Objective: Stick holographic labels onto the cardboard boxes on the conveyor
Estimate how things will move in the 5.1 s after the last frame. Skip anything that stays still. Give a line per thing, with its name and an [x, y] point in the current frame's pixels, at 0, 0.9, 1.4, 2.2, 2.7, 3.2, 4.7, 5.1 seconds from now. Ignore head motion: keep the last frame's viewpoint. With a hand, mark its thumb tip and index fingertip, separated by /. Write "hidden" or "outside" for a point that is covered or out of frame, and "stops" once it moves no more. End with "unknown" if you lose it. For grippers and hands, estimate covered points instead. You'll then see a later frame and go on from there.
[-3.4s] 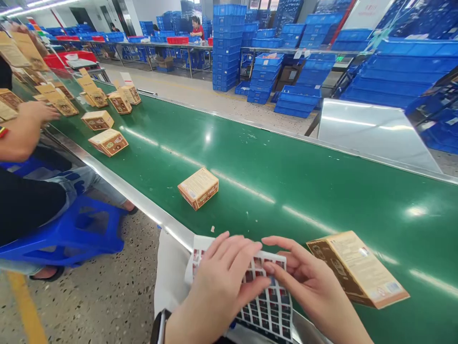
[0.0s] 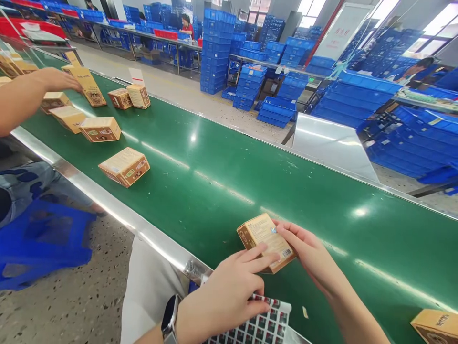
sheet of holographic labels: [258, 323] [294, 343] [270, 333] [227, 316] [224, 312] [203, 290] [248, 340] outside
tan and brown cardboard box: [266, 243] [298, 262] [316, 272] [351, 292] [351, 292] hidden hidden hidden
tan and brown cardboard box: [125, 166] [125, 166] [125, 166] [125, 166] [125, 166] [125, 166] [240, 247] [247, 254]
left hand: [273, 318]/[261, 309] outside/[288, 336] unknown
right hand: [274, 224]/[272, 235] [307, 237]/[305, 235] unknown

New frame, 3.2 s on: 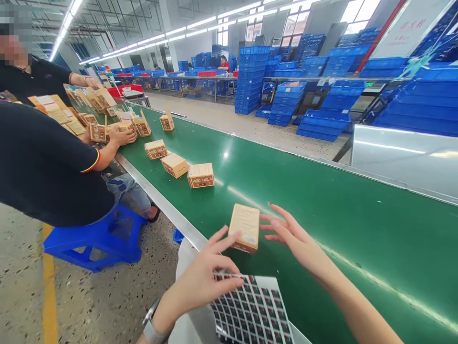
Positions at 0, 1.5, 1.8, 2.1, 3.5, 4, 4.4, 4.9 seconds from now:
sheet of holographic labels: [250, 311] outside outside outside hidden outside outside outside
tan and brown cardboard box: [244, 227] [298, 273] [311, 284] [323, 296] hidden outside stops
tan and brown cardboard box: [201, 175] [201, 175] [201, 175] [201, 175] [201, 175] [201, 175] [201, 175] [317, 273]
left hand: [242, 284]/[241, 289] outside outside outside unknown
right hand: [273, 217]/[267, 203] [309, 254]/[316, 274] [324, 267]/[330, 285] [334, 277]/[340, 289] [275, 232]/[267, 215] [288, 305]/[282, 310] [326, 305]/[322, 310] [332, 258]/[335, 276]

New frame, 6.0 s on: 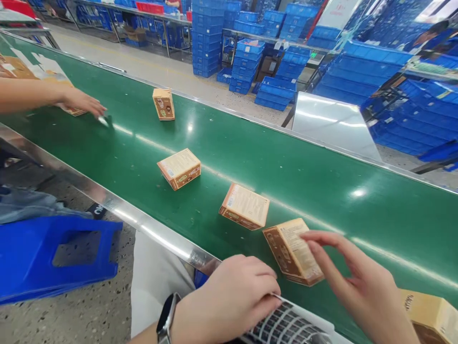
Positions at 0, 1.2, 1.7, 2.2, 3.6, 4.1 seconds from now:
sheet of holographic labels: [286, 325] hidden hidden hidden [298, 343] [258, 312]
tan and brown cardboard box: [244, 206] hidden hidden [266, 238] [321, 270] [339, 270]
tan and brown cardboard box: [180, 169] [180, 169] [180, 169] [180, 169] [180, 169] [245, 214]

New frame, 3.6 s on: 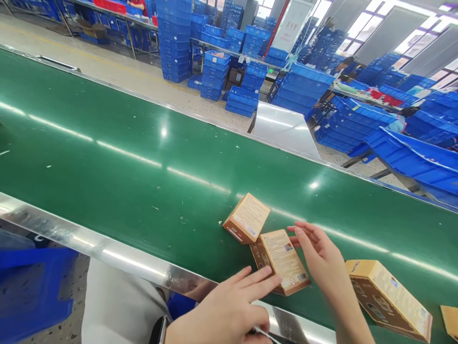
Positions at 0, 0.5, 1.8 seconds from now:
sheet of holographic labels: [266, 335] [227, 317] [248, 321]
tan and brown cardboard box: [281, 261] [291, 258] [291, 258]
tan and brown cardboard box: [246, 218] [215, 218] [247, 239]
left hand: outside/[266, 340] [210, 312]/[210, 305] [252, 302]/[246, 301]
right hand: [292, 226]/[294, 224] [224, 210]/[223, 199] [250, 221]/[247, 228]

